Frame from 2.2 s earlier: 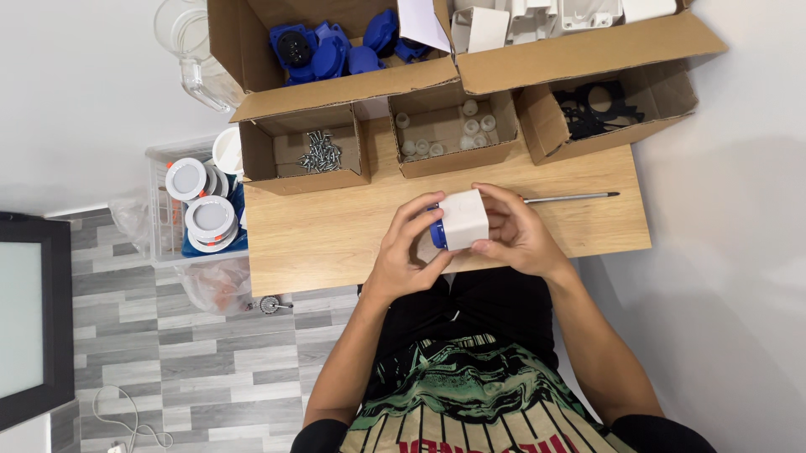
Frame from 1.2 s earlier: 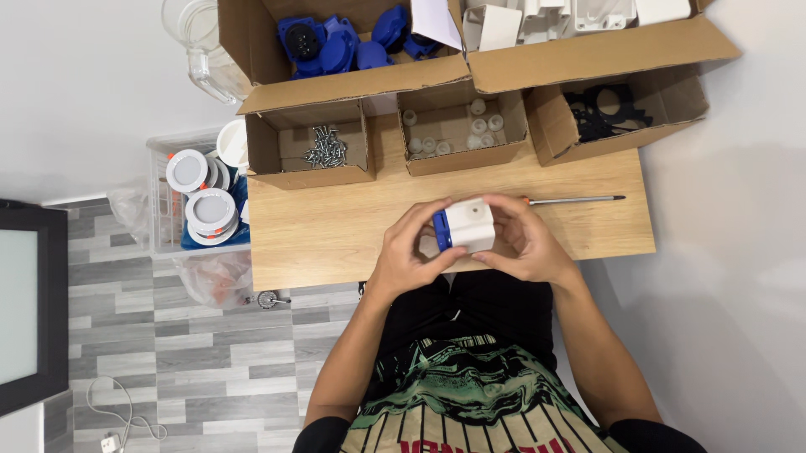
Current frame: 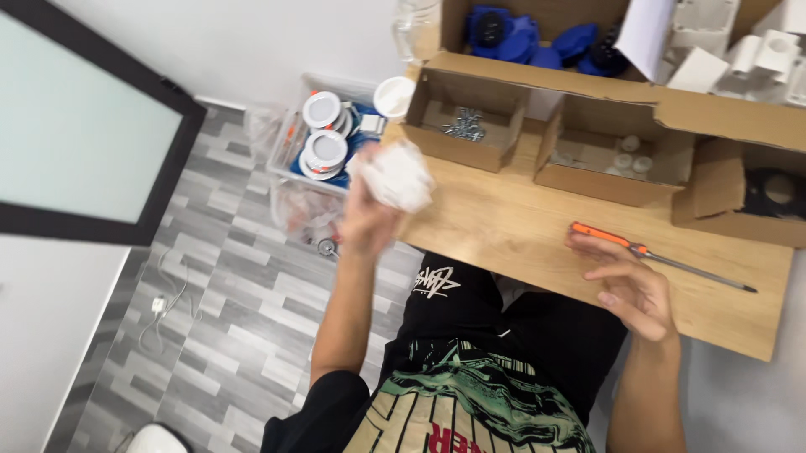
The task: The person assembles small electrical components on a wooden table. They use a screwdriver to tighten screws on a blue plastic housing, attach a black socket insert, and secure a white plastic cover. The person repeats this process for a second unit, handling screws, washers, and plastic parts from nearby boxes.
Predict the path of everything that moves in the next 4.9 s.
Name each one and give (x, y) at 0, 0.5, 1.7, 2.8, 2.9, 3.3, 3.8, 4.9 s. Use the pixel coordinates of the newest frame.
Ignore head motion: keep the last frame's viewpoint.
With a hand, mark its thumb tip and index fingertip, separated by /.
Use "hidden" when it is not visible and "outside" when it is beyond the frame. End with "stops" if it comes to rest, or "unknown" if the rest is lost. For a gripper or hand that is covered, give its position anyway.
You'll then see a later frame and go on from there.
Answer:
assembled white and blue socket box: (395, 176) (319, 153) hidden hidden hidden hidden hidden hidden
blue socket with black insert: (489, 29) (489, 29) (500, 32) (514, 87) (503, 160) (532, 244) (532, 247) (544, 244)
left hand: (388, 211)/(379, 153) (309, 149)/(313, 142) (489, 34)/outside (562, 118)/(545, 56) (542, 193)/(531, 135) (558, 270)/(552, 229) (558, 275)/(549, 235) (556, 259)/(549, 226)
right hand: (605, 297)/(588, 281) (587, 288)/(570, 271) (595, 287)/(579, 274) (605, 277)/(594, 268) (637, 264)/(630, 255) (789, 190)/(781, 184) (766, 191)/(761, 184) (663, 255)/(680, 237)

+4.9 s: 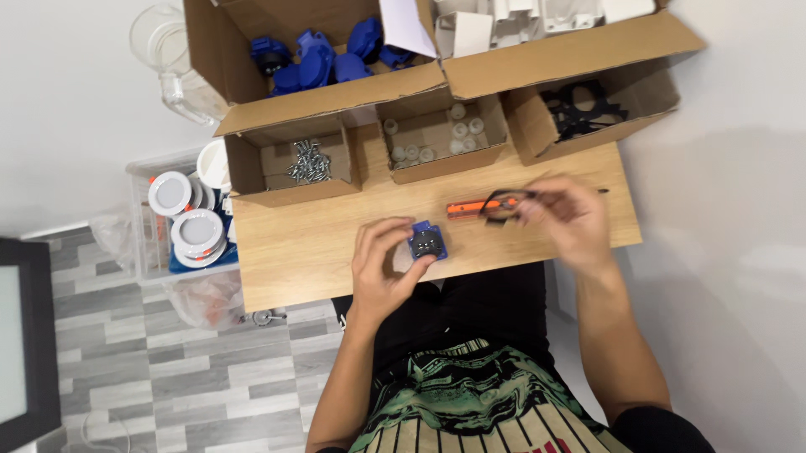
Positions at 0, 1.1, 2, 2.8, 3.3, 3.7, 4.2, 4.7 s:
black rubber gasket: (506, 206) (425, 247) (423, 237) (424, 238) (425, 241) (427, 245) (427, 250) (432, 257)
left hand: (438, 255)/(415, 230) (413, 258)/(418, 253) (416, 250)/(418, 243) (422, 253)/(421, 248) (418, 263)/(422, 262) (420, 269)/(421, 270) (431, 266)/(415, 258) (428, 268)/(417, 247)
right hand: (522, 203)/(527, 181) (440, 259)/(434, 251) (440, 246)/(434, 242) (441, 246)/(436, 243) (445, 251)/(442, 253) (451, 255)/(449, 259) (448, 241)/(438, 234) (446, 247)/(439, 242)

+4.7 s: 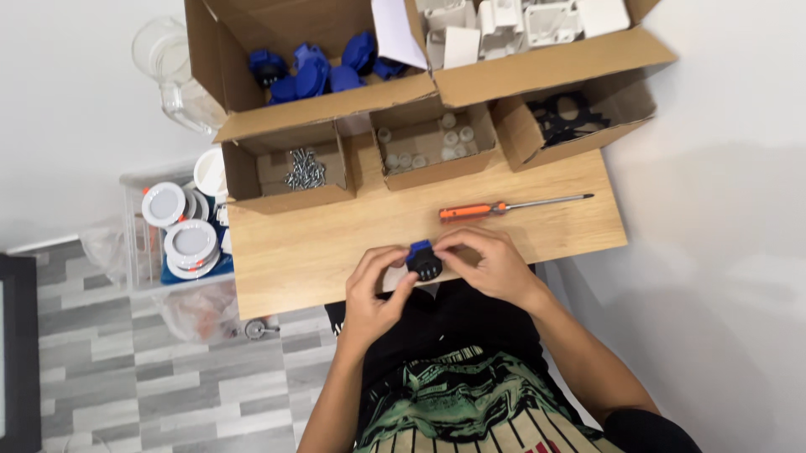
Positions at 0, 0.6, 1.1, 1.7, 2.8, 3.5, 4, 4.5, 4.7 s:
blue socket with black insert: (423, 260) (407, 249) (391, 247) (372, 244) (424, 269) stops
black rubber gasket: (424, 263) (409, 249) (392, 247) (375, 245) hidden hidden hidden hidden hidden
white plastic housing: (552, 24) (552, 24) (553, 19) (555, 8) (417, 274) stops
left hand: (420, 273)/(410, 253) (418, 270)/(403, 220) (408, 261)/(389, 215) (355, 249)/(368, 214) (439, 287)/(420, 247) (438, 287)/(421, 247) (437, 284)/(423, 249) (437, 285)/(425, 249) (442, 292)/(426, 248)
right hand: (439, 254)/(431, 248) (435, 226)/(427, 220) (541, 44)/outside (538, 36)/outside (435, 293)/(427, 236) (433, 297)/(422, 238) (437, 263)/(416, 242) (434, 261)/(413, 243) (435, 209)/(422, 192)

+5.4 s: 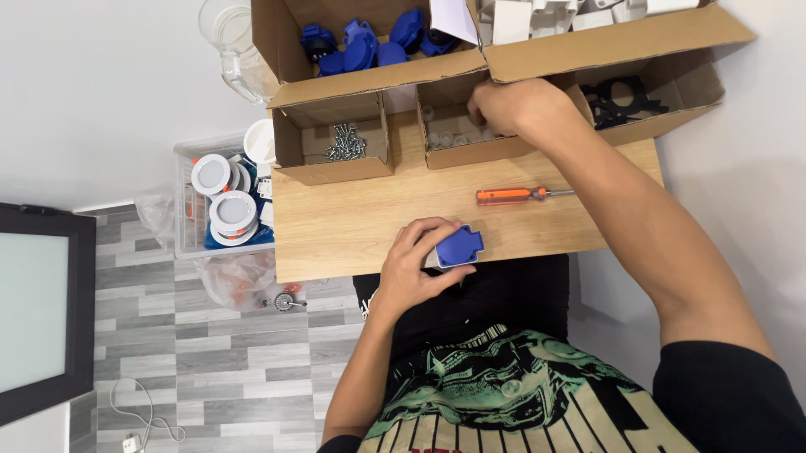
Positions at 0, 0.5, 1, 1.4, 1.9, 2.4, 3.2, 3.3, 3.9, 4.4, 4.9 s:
blue socket with black insert: (458, 247) (459, 246) (457, 247) (455, 247) (453, 242) (450, 244) (444, 249) (445, 251) (450, 254) (446, 258) (450, 235)
white plastic housing: (448, 253) (447, 252) (447, 252) (444, 250) (444, 245) (443, 246) (443, 248) (446, 248) (452, 239) (447, 249) (437, 239)
small white plastic cap: hidden (478, 114) (537, 197) (533, 259) (493, 240) (482, 245) (477, 246) (477, 247) hidden hidden hidden
left hand: (474, 268)/(458, 225) (474, 269)/(458, 225) (471, 266)/(454, 220) (469, 268)/(449, 218) (466, 263)/(448, 218) (465, 267)/(448, 221) (462, 274)/(444, 225) (462, 275)/(443, 226) (469, 271)/(445, 231) (467, 278)/(443, 232) (463, 258)/(443, 212)
right hand: (510, 125)/(483, 128) (486, 122)/(474, 124) (534, 213)/(529, 199) (532, 271)/(535, 246) (494, 250)/(489, 231) (481, 250)/(477, 236) (486, 256)/(477, 242) (482, 254)/(475, 246) (482, 235)/(474, 242) (474, 248)/(478, 231) (508, 200)/(501, 177)

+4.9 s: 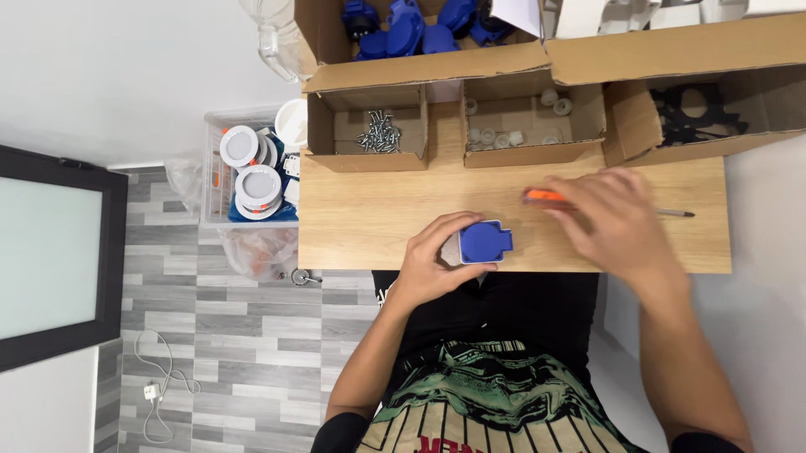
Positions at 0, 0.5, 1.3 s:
orange-handled screwdriver: (602, 204) (486, 119) (448, 114)
right hand: (550, 210)/(546, 185) (526, 140)/(570, 116) (478, 123)/(489, 95)

